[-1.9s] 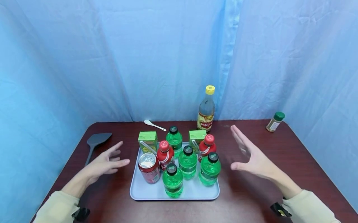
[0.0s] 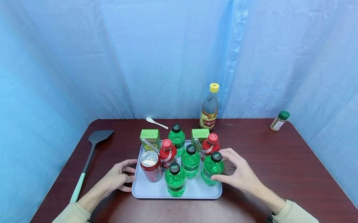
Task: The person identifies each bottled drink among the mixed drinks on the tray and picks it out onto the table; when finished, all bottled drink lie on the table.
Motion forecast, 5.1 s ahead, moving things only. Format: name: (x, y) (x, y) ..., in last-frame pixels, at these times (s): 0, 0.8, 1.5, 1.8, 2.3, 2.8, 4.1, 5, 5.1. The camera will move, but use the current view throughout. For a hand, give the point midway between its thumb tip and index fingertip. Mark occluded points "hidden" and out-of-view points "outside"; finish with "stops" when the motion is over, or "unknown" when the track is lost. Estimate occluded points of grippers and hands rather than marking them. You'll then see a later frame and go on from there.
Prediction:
green soda bottle with black cap: (213, 169) (217, 169) (234, 145) (234, 138) (235, 134) stops
right hand: (214, 166) (220, 165) (239, 141) (239, 135) (239, 130) (239, 130) (239, 130) (242, 131) (238, 135)

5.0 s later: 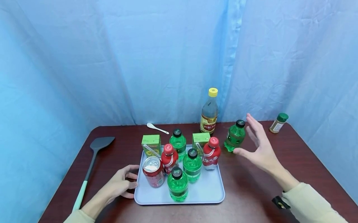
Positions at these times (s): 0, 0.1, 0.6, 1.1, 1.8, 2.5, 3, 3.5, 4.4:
red bottle with red cap: (211, 153) (211, 153) (211, 153) (211, 153) (211, 153) (211, 153) (216, 149) (224, 151) (251, 144)
right hand: (242, 134) (239, 138) (220, 149) (215, 151) (213, 151) (214, 151) (220, 147) (228, 148) (255, 142)

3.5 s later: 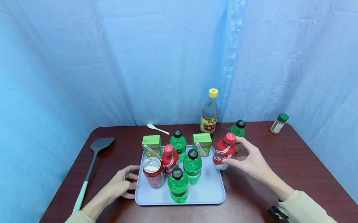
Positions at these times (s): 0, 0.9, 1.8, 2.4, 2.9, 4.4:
red bottle with red cap: (224, 151) (251, 144) (258, 135) stops
right hand: (228, 149) (256, 143) (263, 132) (263, 132) (263, 133) (233, 142)

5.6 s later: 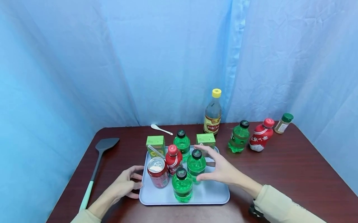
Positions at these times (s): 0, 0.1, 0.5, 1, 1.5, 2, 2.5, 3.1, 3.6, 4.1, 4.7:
green soda bottle with black cap: (196, 166) (196, 166) (196, 166) (196, 166) (197, 166) (204, 166) (209, 167) (240, 161) (270, 150) (283, 143) (286, 139)
right hand: (198, 160) (198, 160) (198, 160) (199, 163) (199, 162) (205, 162) (211, 162) (243, 155) (274, 147) (288, 138) (291, 134)

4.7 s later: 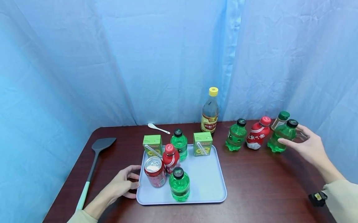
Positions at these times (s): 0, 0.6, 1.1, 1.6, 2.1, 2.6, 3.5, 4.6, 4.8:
right hand: (287, 132) (287, 132) (287, 131) (295, 129) (265, 140) (228, 143) (182, 151) (177, 158) (178, 158)

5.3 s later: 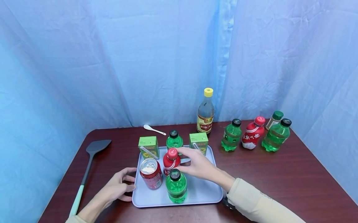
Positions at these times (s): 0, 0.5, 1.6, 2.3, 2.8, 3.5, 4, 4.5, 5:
red bottle with red cap: (172, 162) (174, 161) (229, 153) (237, 154) stops
right hand: (176, 160) (178, 160) (233, 149) (242, 150) (243, 150) (242, 150) (246, 142) (233, 149) (199, 165)

